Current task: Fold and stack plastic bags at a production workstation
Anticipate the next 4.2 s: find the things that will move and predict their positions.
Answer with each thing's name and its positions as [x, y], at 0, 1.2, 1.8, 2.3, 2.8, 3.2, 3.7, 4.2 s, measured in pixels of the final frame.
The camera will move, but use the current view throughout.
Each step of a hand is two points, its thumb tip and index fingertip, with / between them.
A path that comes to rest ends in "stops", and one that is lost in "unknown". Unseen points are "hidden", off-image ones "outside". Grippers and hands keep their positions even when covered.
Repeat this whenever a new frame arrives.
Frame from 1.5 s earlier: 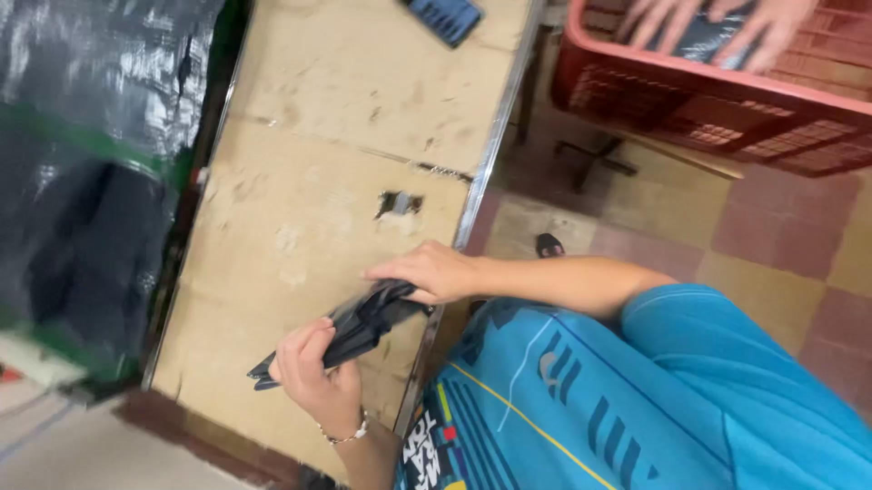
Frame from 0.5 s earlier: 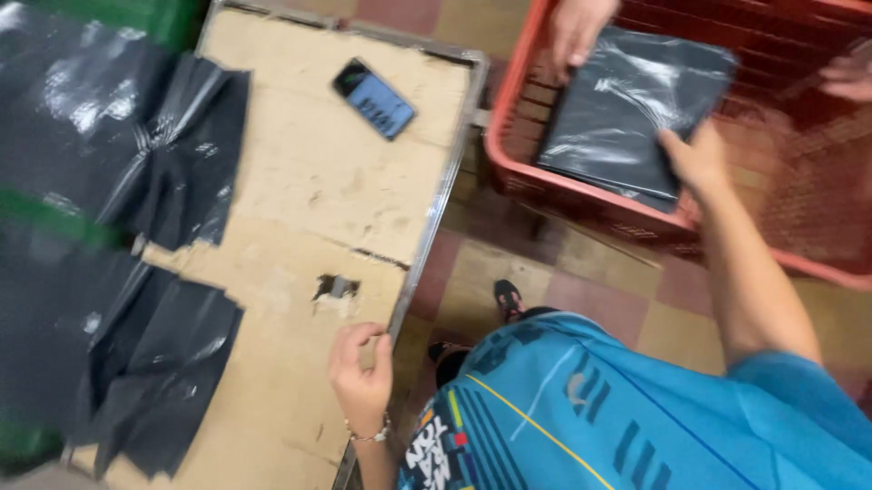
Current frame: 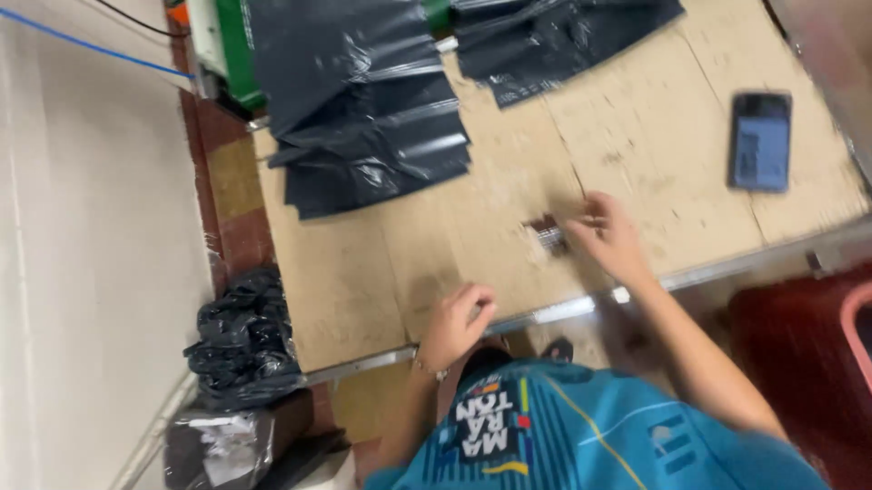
black plastic bag: [357, 95] [348, 146] [397, 208] [404, 218] [402, 313] [394, 301] [400, 228] [392, 246]
left hand: [493, 304]/[492, 301] [433, 204]/[439, 199] [310, 267]/[305, 275] [332, 278]/[321, 276] [294, 451]/[290, 416] [267, 370]/[278, 361] [304, 268]/[306, 258] [352, 356]/[337, 351]
right hand: [576, 222]/[589, 197] [383, 144]/[394, 140] [494, 224]/[504, 223] [491, 243]/[507, 218] [576, 363]/[557, 337] [531, 253]/[533, 249] [484, 215]/[499, 204] [513, 294]/[527, 268]

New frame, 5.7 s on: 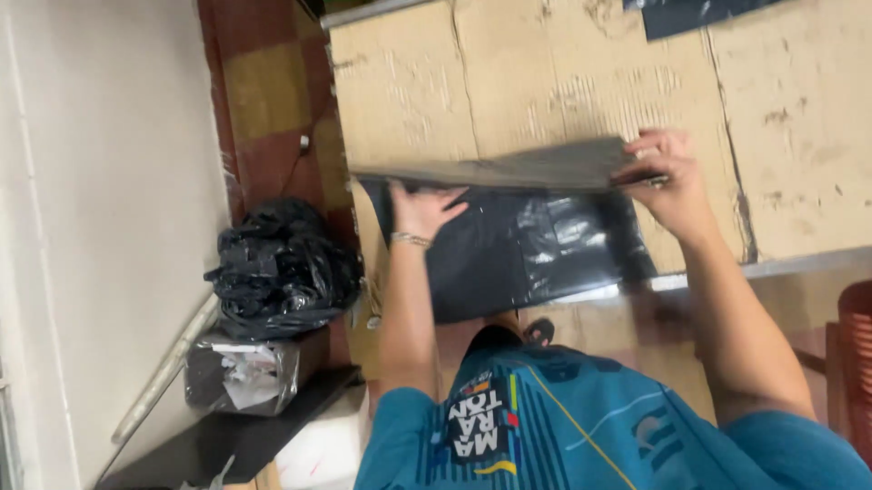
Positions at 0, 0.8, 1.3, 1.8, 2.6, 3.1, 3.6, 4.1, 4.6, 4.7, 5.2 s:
black plastic bag: [507, 225] [528, 230] [508, 188] [511, 195] [549, 197] [534, 212] [509, 216] [449, 168] stops
black plastic bag: [695, 14] [695, 14] [695, 14] [695, 14] [695, 14] [695, 14] [695, 14] outside outside outside [769, 4]
left hand: [393, 180]/[456, 174] [432, 186]/[428, 187] [505, 181]/[486, 143] [466, 299]/[456, 297] [480, 174]/[470, 167] [497, 162]/[492, 148] [459, 159]/[444, 153] [557, 34]/[538, 29] outside outside [604, 95]/[593, 139]
right hand: [610, 183]/[621, 171] [598, 143]/[586, 135] [501, 151]/[506, 116] [478, 297]/[473, 248] [595, 210]/[619, 189] [583, 215]/[593, 215] [727, 90]/[753, 70] outside outside outside [854, 109]/[867, 90]

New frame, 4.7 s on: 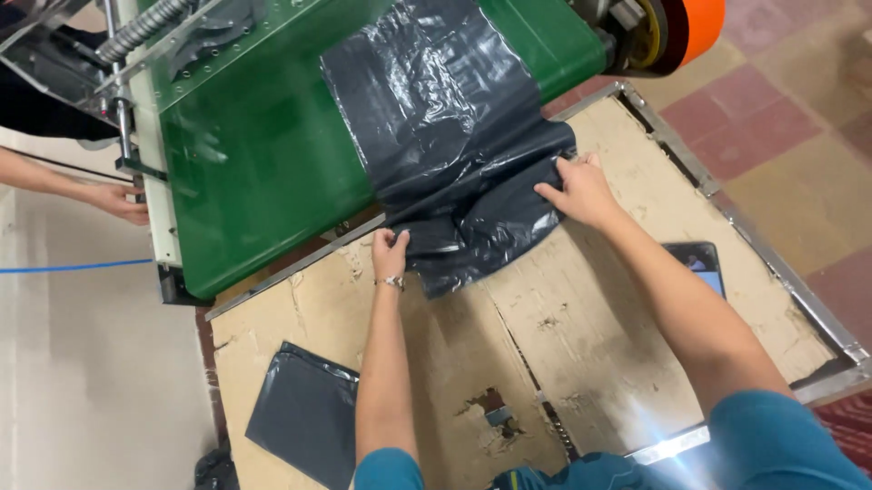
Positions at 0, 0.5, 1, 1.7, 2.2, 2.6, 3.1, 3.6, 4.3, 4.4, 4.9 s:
black plastic bag: [447, 136] [502, 230] [514, 279] outside [495, 310] [479, 290] [481, 307] [484, 318] [489, 305] stops
left hand: [404, 231]/[393, 234] [420, 318]/[433, 347] [438, 375]/[439, 373] outside [363, 353]/[358, 350] [442, 428]/[412, 435] [443, 452]/[421, 460] [437, 463]/[420, 467] [515, 388]/[501, 359] [515, 377]/[500, 345] [498, 357]/[499, 342]
right hand: [539, 187]/[561, 181] [617, 286]/[627, 263] [637, 343]/[659, 301] unknown

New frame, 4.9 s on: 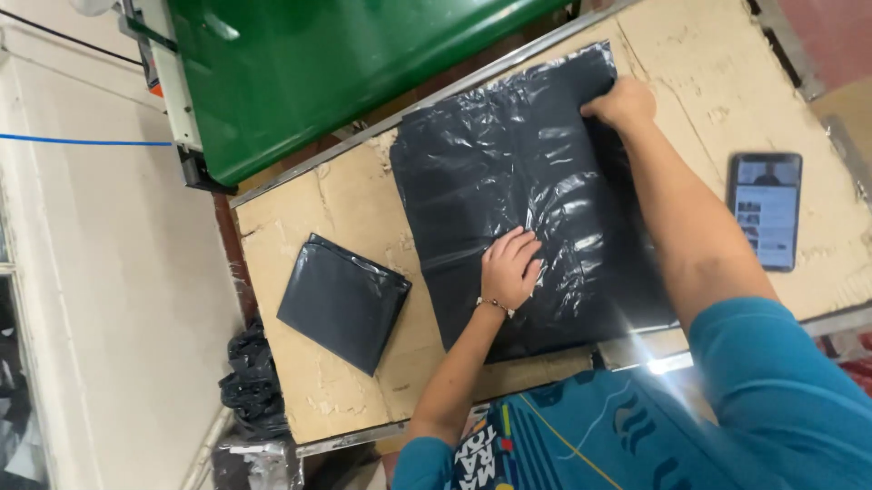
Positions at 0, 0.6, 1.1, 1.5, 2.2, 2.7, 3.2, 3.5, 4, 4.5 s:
black plastic bag: [525, 207] [550, 274] [563, 283] [553, 286] [578, 301] [611, 295] [608, 292] [626, 308] [386, 316] [350, 304]
left hand: [538, 259]/[540, 245] [387, 255]/[440, 240] [463, 348]/[450, 320] [444, 344]/[449, 330] [502, 385]/[496, 383] [519, 242]/[525, 268] [540, 263]/[520, 263] [566, 295]/[547, 286] [321, 325]/[301, 326] [311, 280]/[299, 280]
right hand: [581, 112]/[614, 92] [662, 240]/[659, 236] [705, 300]/[671, 288] [681, 304]/[666, 298] [548, 366]/[540, 343] [632, 356]/[629, 385] [640, 336]/[626, 348] [626, 343]/[644, 340] [446, 347]/[448, 325] [381, 316]/[391, 303]

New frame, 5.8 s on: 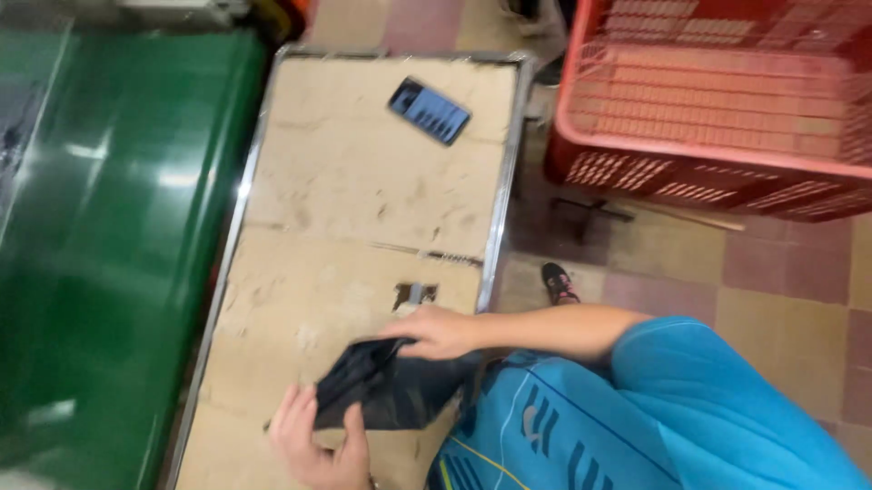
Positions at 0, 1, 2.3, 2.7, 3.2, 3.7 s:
black plastic bag: [395, 384] [626, 75] stops
left hand: [348, 411]/[312, 409] [451, 293]/[448, 291] [456, 383]/[450, 378] [467, 364]/[461, 359] [480, 348]/[473, 345] [482, 342]/[478, 342]
right hand: [400, 351]/[380, 336] [664, 47]/[673, 62] [402, 129]/[412, 90] [432, 59]/[453, 94] [417, 39]/[418, 76] [362, 127]/[359, 131]

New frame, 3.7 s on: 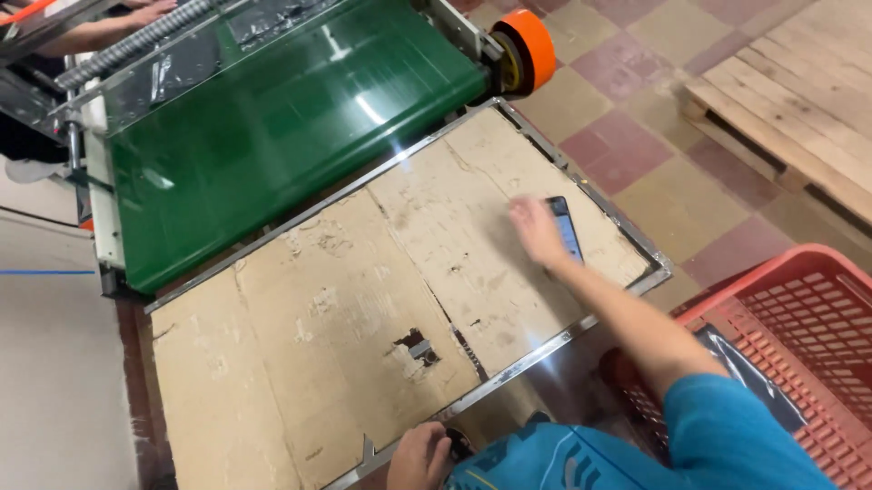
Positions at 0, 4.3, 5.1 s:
left hand: [448, 438]/[445, 434] [357, 346]/[353, 349] [314, 389]/[349, 370]

